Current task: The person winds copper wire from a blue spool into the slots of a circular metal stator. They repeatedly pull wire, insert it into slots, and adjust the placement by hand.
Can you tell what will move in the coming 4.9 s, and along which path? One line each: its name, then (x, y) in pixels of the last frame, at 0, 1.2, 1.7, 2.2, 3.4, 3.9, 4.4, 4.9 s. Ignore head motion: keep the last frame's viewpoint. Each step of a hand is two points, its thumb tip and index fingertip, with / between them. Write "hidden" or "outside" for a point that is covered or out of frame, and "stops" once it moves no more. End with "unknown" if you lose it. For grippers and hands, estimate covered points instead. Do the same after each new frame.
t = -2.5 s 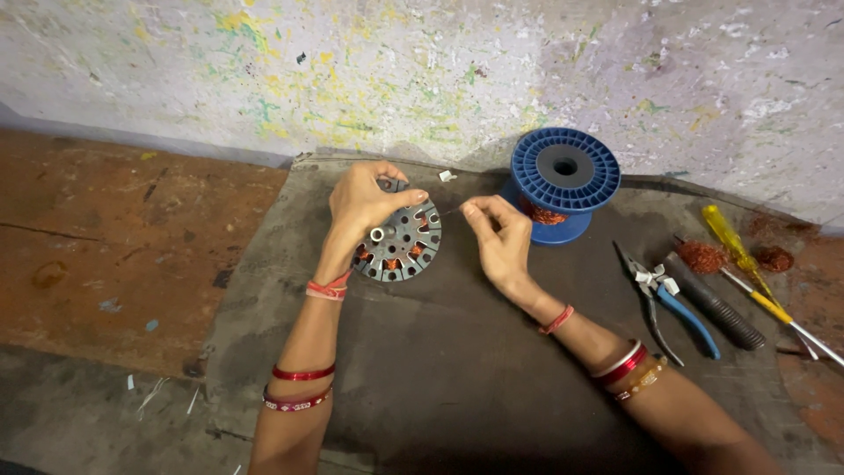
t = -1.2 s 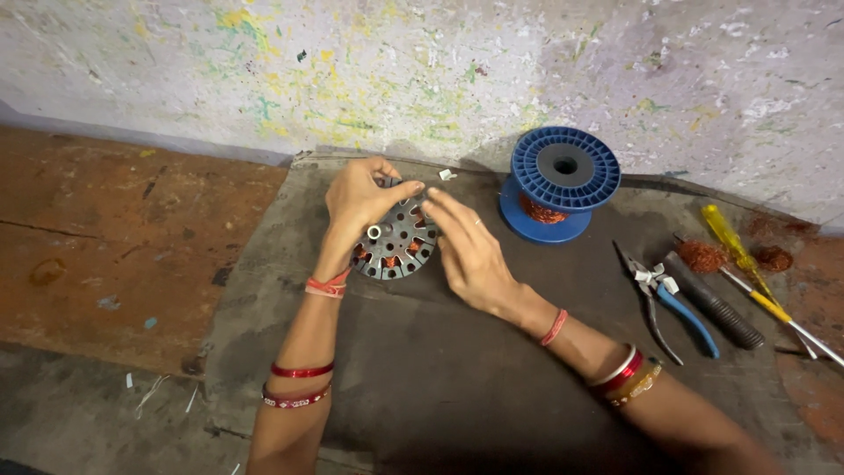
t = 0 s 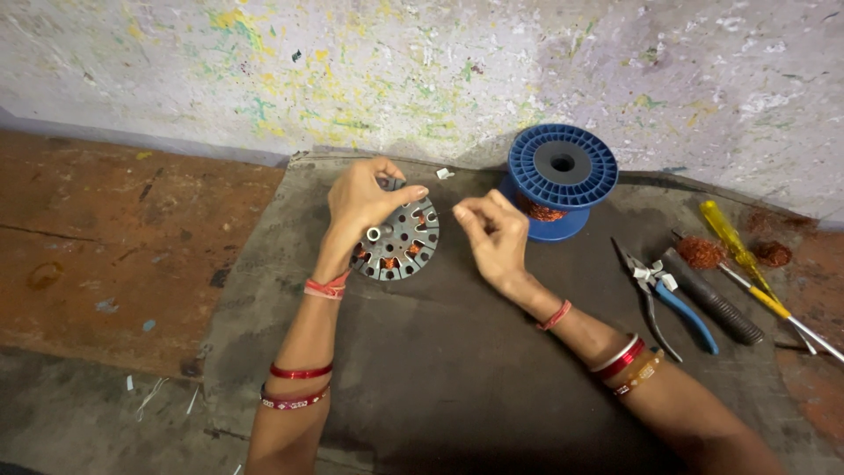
left hand: (423, 194)/(398, 183) (403, 171)/(383, 177) (409, 174)/(386, 179) (423, 182)/(404, 184) (388, 169)/(382, 171) (397, 170)/(390, 174) (420, 182)/(411, 182) (423, 188)/(418, 188)
right hand: (459, 211)/(462, 207) (441, 255)/(405, 238) (443, 222)/(444, 215) (469, 200)/(470, 200) (443, 235)/(425, 202) (444, 219)/(447, 211) (464, 200)/(467, 200) (470, 198)/(471, 200)

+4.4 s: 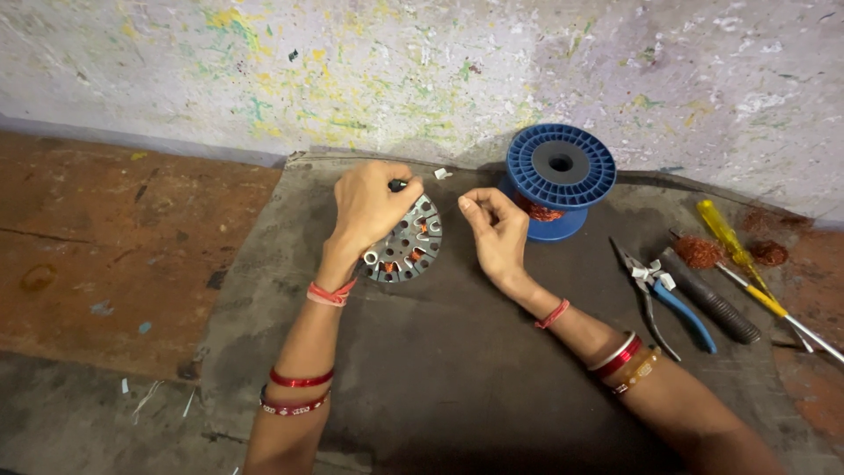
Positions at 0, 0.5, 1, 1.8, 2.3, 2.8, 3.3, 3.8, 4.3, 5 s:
round metal stator: (396, 234) (396, 235) (384, 230) (378, 228) (386, 229) (395, 231) (394, 232) (388, 229) (376, 225) (378, 226)
left hand: (419, 182)/(410, 182) (422, 188)/(417, 189) (388, 170)/(384, 172) (379, 169)/(372, 168) (396, 168)/(387, 170) (418, 180)/(411, 181) (416, 185)/(409, 188) (421, 179)/(395, 184) (387, 165)/(368, 175) (393, 165)/(370, 169)
right hand: (463, 201)/(466, 200) (469, 198)/(470, 200) (477, 195)/(477, 199) (447, 241)/(421, 226) (447, 226)/(442, 187) (466, 202)/(470, 202) (461, 202)/(467, 203) (480, 191)/(479, 195) (479, 198)/(480, 202) (442, 240)/(442, 215)

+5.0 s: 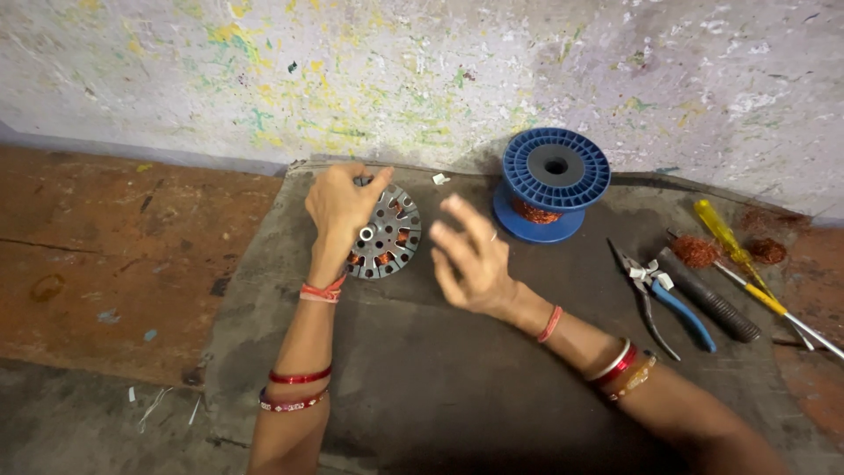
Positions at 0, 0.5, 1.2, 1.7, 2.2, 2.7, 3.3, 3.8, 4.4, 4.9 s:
round metal stator: (376, 231) (377, 230) (394, 232) (386, 231) (383, 230) (384, 231) (372, 224) stops
thin copper wire strand: hidden hidden (435, 219) (436, 217) (456, 203) (462, 198) hidden hidden (527, 319) (542, 321)
left hand: (390, 171)/(368, 176) (392, 172)/(369, 175) (427, 189)/(404, 186) (407, 176)/(389, 178) (406, 176)/(388, 178) (405, 183)/(386, 188) (357, 149)/(355, 145) (467, 205)/(463, 200) (512, 313)/(512, 317) (469, 356)/(473, 353)
right hand: (439, 244)/(437, 219) (437, 256)/(415, 248) (445, 219)/(447, 212) (449, 218)/(452, 215) (474, 200)/(474, 203) (480, 195)/(477, 200) (428, 256)/(431, 254) (419, 334)/(381, 300) (509, 245)/(501, 225) (594, 190)/(586, 187)

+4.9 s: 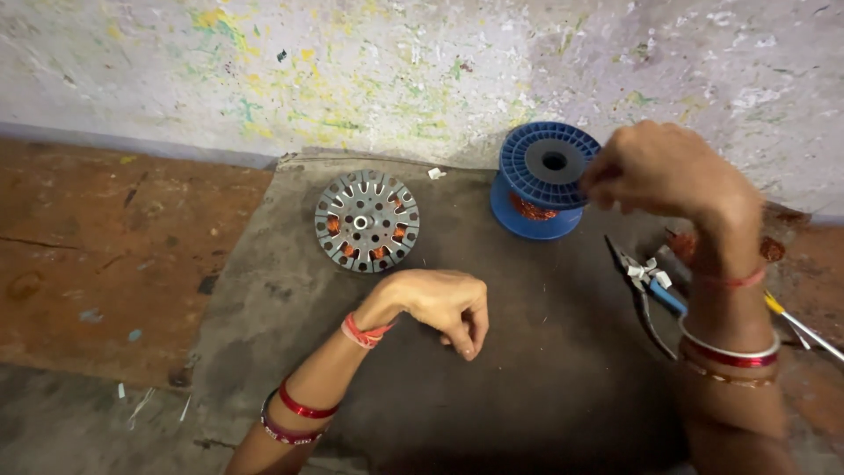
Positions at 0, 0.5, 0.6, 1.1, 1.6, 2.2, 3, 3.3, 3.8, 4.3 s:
blue spool of copper wire: (547, 179) (547, 179) (547, 179) (547, 179) (547, 178) (544, 180) (548, 180) (547, 182) (568, 184) (570, 185)
thin copper wire strand: (541, 323) (505, 322) (505, 295) (502, 291) (516, 249) (506, 247) (507, 251) (509, 245) stops
left hand: (466, 358)/(470, 355) (491, 316)/(492, 309) (493, 291)/(498, 264) (489, 253)/(517, 240) (500, 255)/(502, 256) (497, 255)/(493, 255) (498, 259)/(494, 258) (498, 253)/(498, 258) (498, 250)/(502, 259) (500, 256)/(502, 263)
right hand: (595, 190)/(587, 186) (542, 273)/(547, 272) (528, 293)/(529, 292) (503, 331)/(488, 316) (496, 158)/(546, 145) (535, 206)/(541, 153) (523, 183)/(549, 157) (507, 185)/(541, 161) (527, 176)/(562, 150) (580, 220)/(559, 142)

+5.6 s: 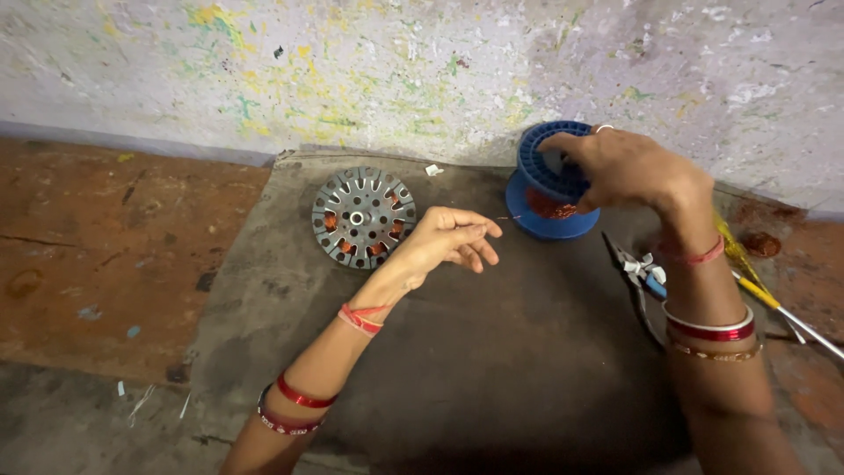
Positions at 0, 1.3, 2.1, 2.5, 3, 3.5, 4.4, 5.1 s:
thin copper wire strand: (509, 218) (470, 253) (484, 270) (508, 257) (513, 271) (511, 255) (501, 242) (491, 216)
left hand: (483, 225)/(496, 235) (477, 218)/(488, 223) (485, 256)/(486, 256) (483, 273)/(485, 276) (493, 296)/(492, 292) (488, 280)/(486, 274) (482, 253)/(478, 251) (467, 228)/(473, 216)
right hand: (579, 213)/(548, 145) (473, 265)/(478, 257) (467, 304)/(468, 298) (510, 165)/(558, 127) (557, 220)/(544, 135) (509, 157)/(560, 131) (514, 199)/(535, 143) (513, 189)/(541, 133)

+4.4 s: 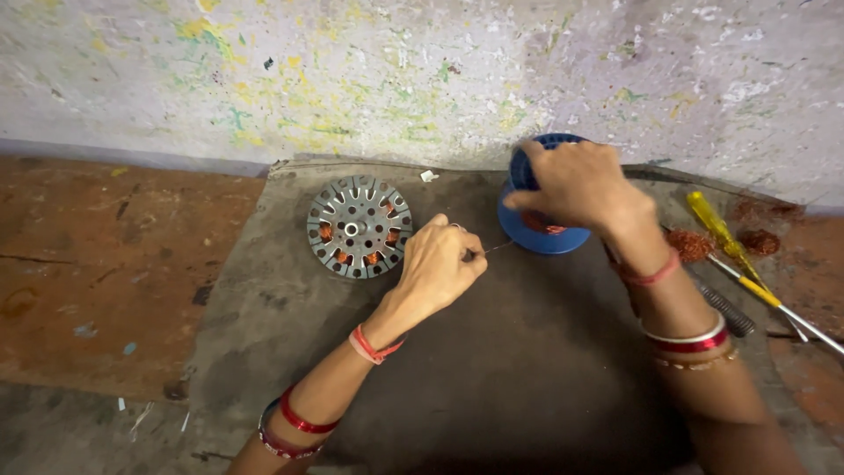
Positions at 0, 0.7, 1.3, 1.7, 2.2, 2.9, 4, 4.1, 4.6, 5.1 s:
round metal stator: (359, 227) (359, 227) (359, 227) (369, 224) (389, 227) (388, 226) (382, 229) (375, 225) (380, 227) (385, 228)
thin copper wire strand: (498, 247) (488, 221) hidden hidden hidden (432, 212) (445, 218) (445, 216) (439, 221) (432, 227)
left hand: (480, 259)/(476, 257) (464, 233)/(469, 221) (401, 183)/(407, 160) (374, 176)/(349, 167) (412, 186)/(396, 176) (409, 184)/(394, 175) (389, 173)/(378, 174) (378, 169)/(369, 171) (386, 172)/(371, 172) (399, 176)/(381, 171)
right hand: (511, 203)/(530, 147) (509, 193)/(536, 137) (555, 222)/(527, 153) (504, 186)/(542, 148) (564, 212)/(537, 161) (440, 219)/(437, 206) (459, 216)/(461, 214) (460, 215)/(463, 214) (452, 238)/(439, 190) (439, 232)/(440, 219)

